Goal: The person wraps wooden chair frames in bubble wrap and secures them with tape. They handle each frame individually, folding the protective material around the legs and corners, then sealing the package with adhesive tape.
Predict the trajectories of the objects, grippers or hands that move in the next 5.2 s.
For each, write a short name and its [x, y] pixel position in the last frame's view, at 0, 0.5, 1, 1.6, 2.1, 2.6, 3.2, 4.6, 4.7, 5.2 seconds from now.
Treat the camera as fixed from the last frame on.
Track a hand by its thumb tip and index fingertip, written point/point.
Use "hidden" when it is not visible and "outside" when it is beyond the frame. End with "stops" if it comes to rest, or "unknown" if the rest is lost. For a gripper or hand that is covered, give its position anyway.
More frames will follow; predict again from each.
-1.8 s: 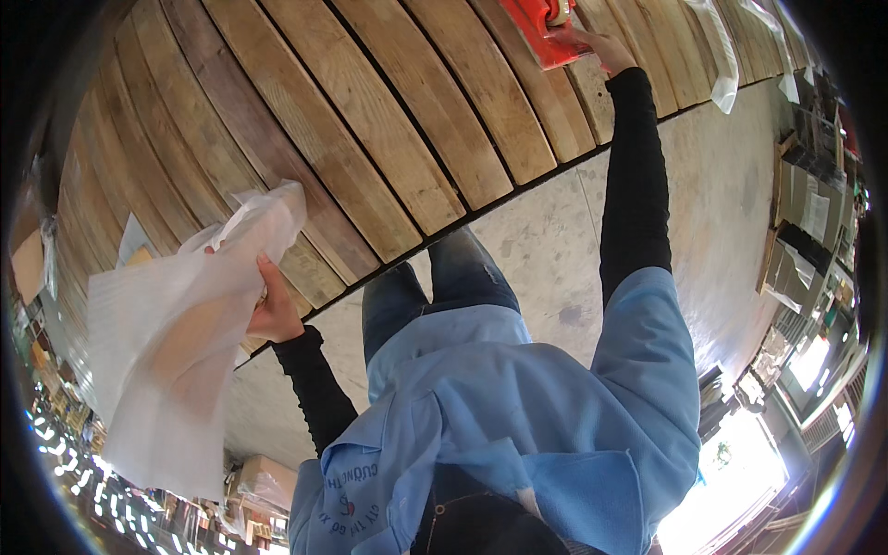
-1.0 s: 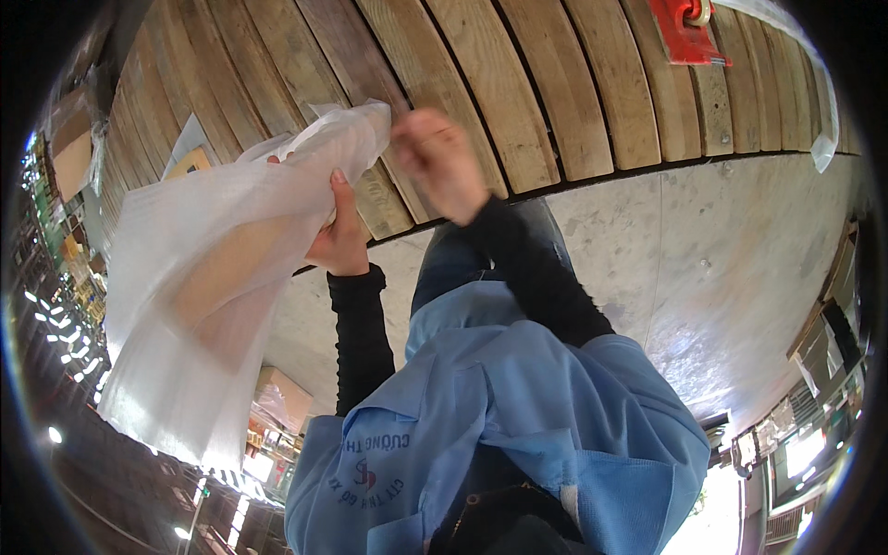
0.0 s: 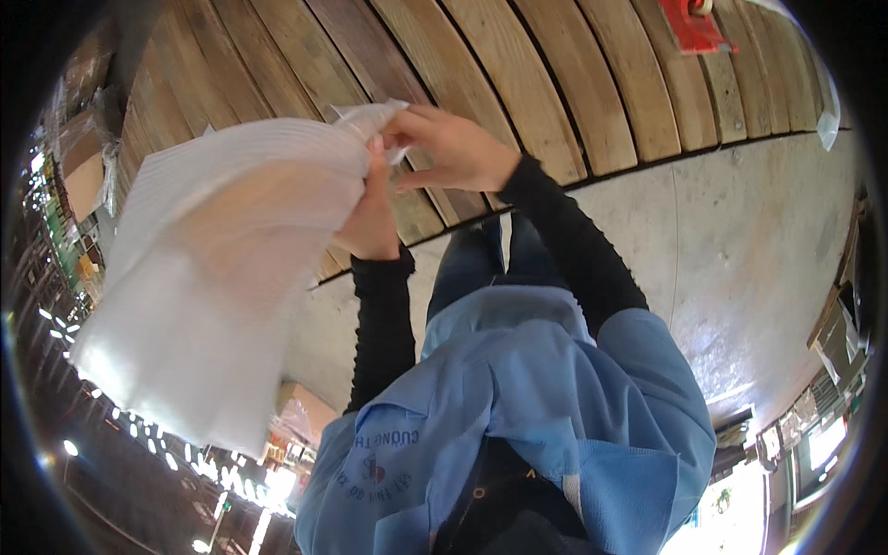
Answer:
foam-wrapped chair frame bundle: [257, 222] [219, 332] [347, 173] [324, 102] [320, 76] [318, 81] [390, 62] [350, 118] [359, 116] [410, 91]
left hand: [378, 144]/[309, 144] [203, 388]/[113, 280] [218, 188]/[234, 152] [257, 153]/[248, 154] [335, 54]/[346, 66] [341, 141]/[344, 59] [334, 137]/[351, 68] [346, 156]/[351, 94] [348, 158]/[352, 96] [350, 161]/[374, 83]
right hand: [404, 180]/[385, 126] [455, 241]/[285, 206] [460, 91]/[448, 94] [358, 34]/[355, 44] [352, 48]/[351, 52] [371, 96]/[360, 69] [751, 58]/[748, 55] [370, 96]/[400, 120] [385, 117]/[425, 140] [517, 75]/[528, 50]

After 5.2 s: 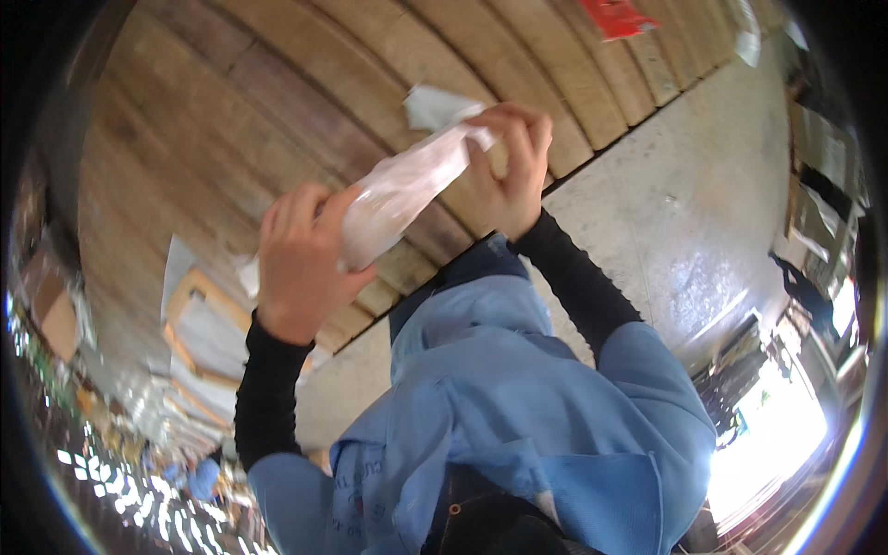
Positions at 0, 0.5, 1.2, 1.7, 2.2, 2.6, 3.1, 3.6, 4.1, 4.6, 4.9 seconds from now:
red tape dispenser: [617, 17] outside [721, 156] [689, 209] [289, 183] [287, 219] stops
foam-wrapped chair frame bundle: [402, 187] [289, 80] [409, 10] outside stops
L-shaped wooden chair frame: [192, 369] [192, 369] [192, 369] [192, 369] [192, 369] [192, 369] [192, 369] [173, 403] [196, 454] [199, 435] [192, 431]
left hand: [355, 257]/[360, 184] [296, 75]/[277, 29] [351, 75]/[335, 38] [451, 96]/[429, 44] [359, 408]/[363, 424] [369, 368]/[365, 363] [280, 396]/[273, 394] [239, 382]/[217, 386] [168, 451]/[161, 420] [166, 429]/[160, 406] [184, 420]/[179, 388]
right hand: [479, 135]/[486, 112] [599, 15]/[640, 12] [691, 200]/[707, 192] [662, 259]/[708, 239] [335, 173]/[369, 120] [318, 221]/[329, 198] [237, 364]/[227, 348] [215, 391]/[199, 381] [231, 402]/[205, 412] [192, 435]/[180, 398] [138, 370]/[151, 351]

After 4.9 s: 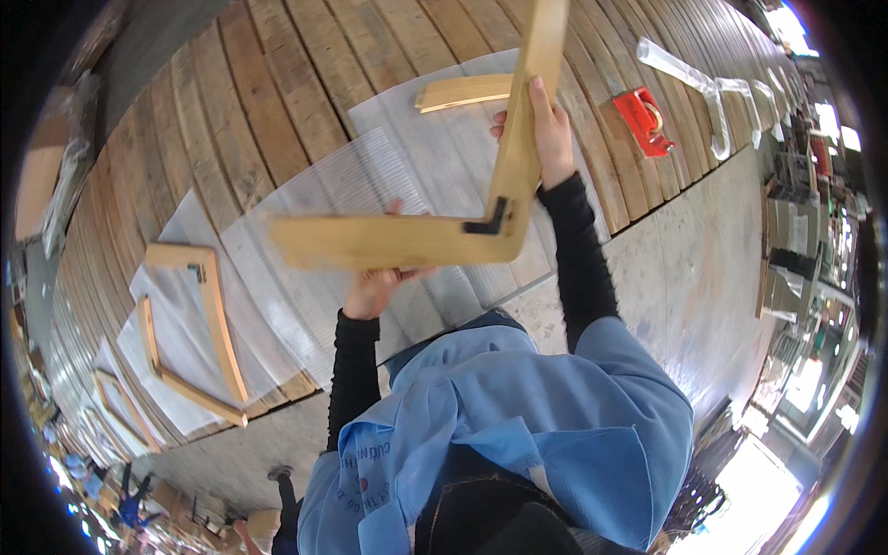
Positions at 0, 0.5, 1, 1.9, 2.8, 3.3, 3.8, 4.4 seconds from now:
L-shaped wooden chair frame: [499, 239] [657, 136] [656, 44] [579, 109] [570, 118] stops
L-shaped wooden chair frame: [479, 90] [479, 90] [479, 90] [516, 59] [442, 226] [411, 199] [406, 195] [397, 181]
white foam wrap sheet: [361, 208] [361, 208] [361, 208] [361, 208] [361, 208] [361, 208] [360, 275] [349, 276]
left hand: [394, 258]/[399, 208] [473, 148]/[463, 127] [594, 117]/[591, 70] [448, 110]/[438, 79] [384, 285]/[341, 266] [425, 316]/[393, 273] [336, 173]/[326, 164] [382, 254]/[391, 236]
right hand: [534, 77]/[509, 96] [630, 47]/[621, 58] [661, 24]/[622, 15] [567, 107]/[584, 85] [426, 104]/[435, 101] [377, 131]/[407, 126] [381, 130]/[413, 128] [421, 200]/[402, 193]

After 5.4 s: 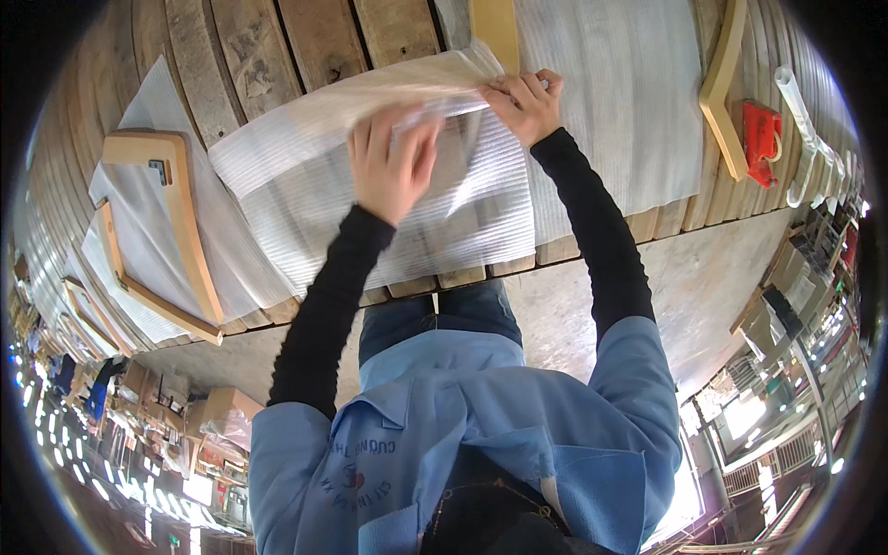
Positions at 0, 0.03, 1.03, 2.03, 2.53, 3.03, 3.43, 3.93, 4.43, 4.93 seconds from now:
L-shaped wooden chair frame: [497, 67] [498, 66] [486, 85] [607, 208] [556, 167] [554, 164] [540, 128] [539, 174] [540, 174] [519, 166]
white foam wrap sheet: [368, 180] [370, 178] [419, 208] [477, 260] [476, 275] [462, 261] [418, 248] [414, 245] [416, 238] [397, 235]
white foam wrap sheet: [610, 111] [610, 111] [610, 111] [610, 111] [610, 111] [610, 111] [607, 96] [615, 108] [611, 118] [603, 75]
left hand: [438, 155]/[443, 123] [444, 130]/[447, 91] [446, 124]/[441, 75] [522, 243]/[545, 178] [511, 195]/[520, 150] [512, 197]/[523, 163] [497, 197]/[500, 172] [489, 195]/[464, 134] [483, 190]/[507, 160] [520, 212]/[528, 176]
right hand: [492, 96]/[484, 92] [491, 96]/[483, 92] [521, 131]/[523, 96] [549, 286]/[535, 259] [571, 288]/[551, 296] [575, 182]/[584, 186] [441, 114]/[460, 109] [544, 143]/[556, 115] [551, 170]/[544, 150] [602, 106]/[609, 82]

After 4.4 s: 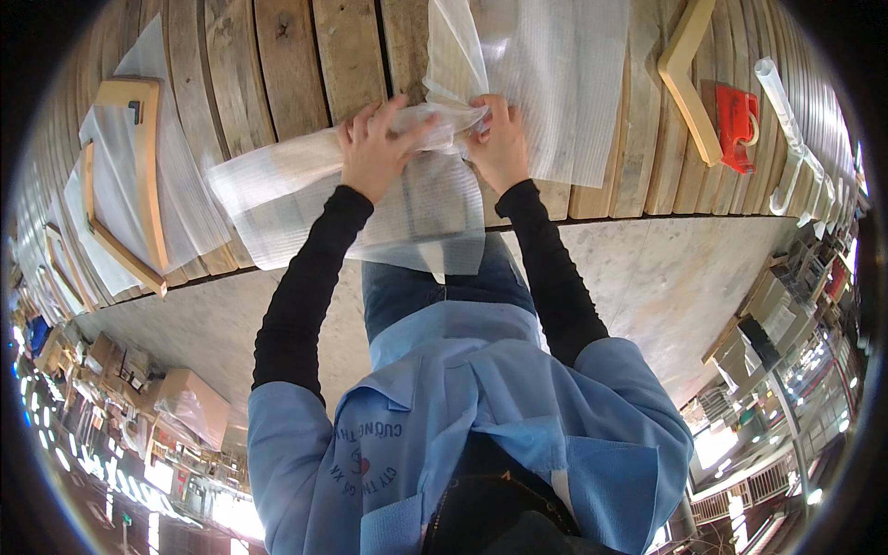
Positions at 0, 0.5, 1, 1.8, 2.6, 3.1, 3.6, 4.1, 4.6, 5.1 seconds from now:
L-shaped wooden chair frame: [673, 67] [673, 67] [673, 67] [674, 66] [634, 68] [423, 53] [465, 93] [465, 129] [465, 123] [466, 112]
L-shaped wooden chair frame: [465, 128] [443, 119] [443, 119] [443, 119] [443, 119] [443, 119] [443, 119] [443, 119] hidden hidden
white foam wrap sheet: [548, 76] [542, 40] [550, 19] [567, 68] stops
left hand: [411, 149]/[432, 114] [449, 175]/[454, 132] [457, 190]/[453, 136] [460, 181]/[456, 139] [473, 185]/[459, 138] [472, 188]/[467, 142] [464, 192]/[465, 151] [459, 203]/[462, 159] [457, 253]/[467, 221] [328, 262]/[334, 250]
right hand: [482, 129]/[473, 107] [544, 71]/[553, 48] outside outside [588, 85]/[628, 29] [394, 86]/[372, 6] [496, 66]/[482, 24] [473, 99]/[466, 61] [490, 92]/[512, 93] [447, 239]/[437, 227]

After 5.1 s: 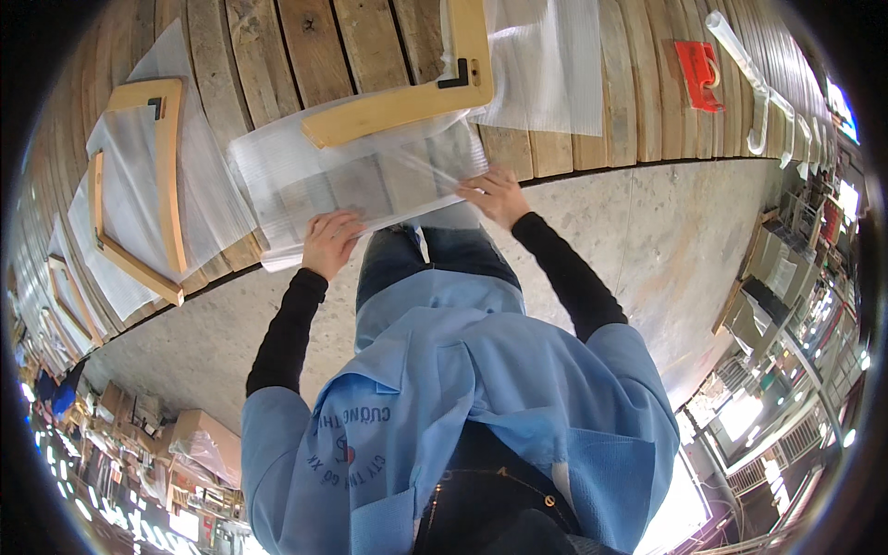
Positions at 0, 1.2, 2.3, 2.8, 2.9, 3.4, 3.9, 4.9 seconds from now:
L-shaped wooden chair frame: [472, 87] [450, 82] [475, 13] [475, 51] [465, 51] [488, 5] [491, 25] [491, 51]
L-shaped wooden chair frame: hidden [444, 99] hidden hidden hidden outside [477, 20] [482, 44]
white foam wrap sheet: [361, 180] [408, 169] [389, 86] [351, 89] [344, 95] [344, 159] [379, 205] [313, 190]
left hand: [355, 239]/[361, 225] [410, 125]/[401, 84] [273, 81]/[283, 77] [301, 143]/[288, 144] [347, 154]/[353, 153] [409, 137]/[400, 99] [383, 88]/[387, 68] [503, 177]/[502, 160]
right hand: [468, 202]/[458, 191] [462, 122]/[454, 121] [531, 47]/[513, 39] [422, 124]/[409, 87] [417, 126]/[407, 91] [449, 123]/[453, 72] [461, 132]/[467, 84] [465, 141]/[491, 75]

